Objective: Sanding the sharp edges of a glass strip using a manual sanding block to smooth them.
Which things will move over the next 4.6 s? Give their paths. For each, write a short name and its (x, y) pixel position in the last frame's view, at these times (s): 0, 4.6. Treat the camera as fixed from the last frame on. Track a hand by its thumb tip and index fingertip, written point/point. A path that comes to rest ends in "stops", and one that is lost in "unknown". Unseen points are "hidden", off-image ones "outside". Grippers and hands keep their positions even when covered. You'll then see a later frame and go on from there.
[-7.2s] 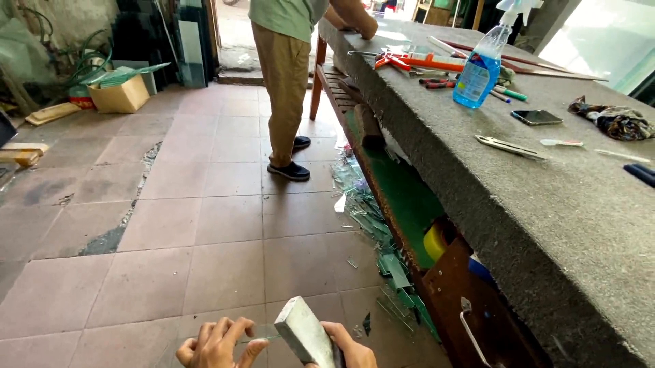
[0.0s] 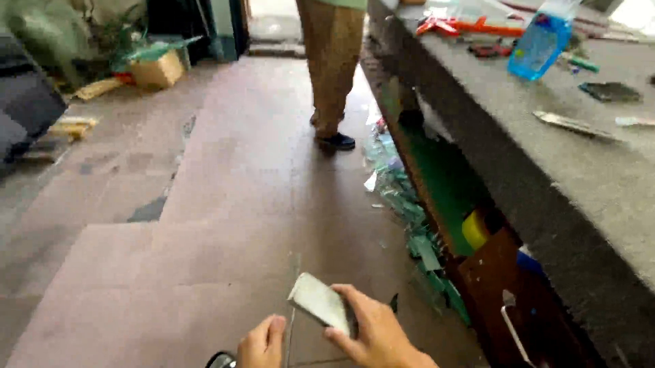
clear glass strip: (290, 317) (296, 295)
gray sanding block: (322, 305) (345, 280)
right hand: (326, 331)/(331, 290) (342, 301)/(350, 274)

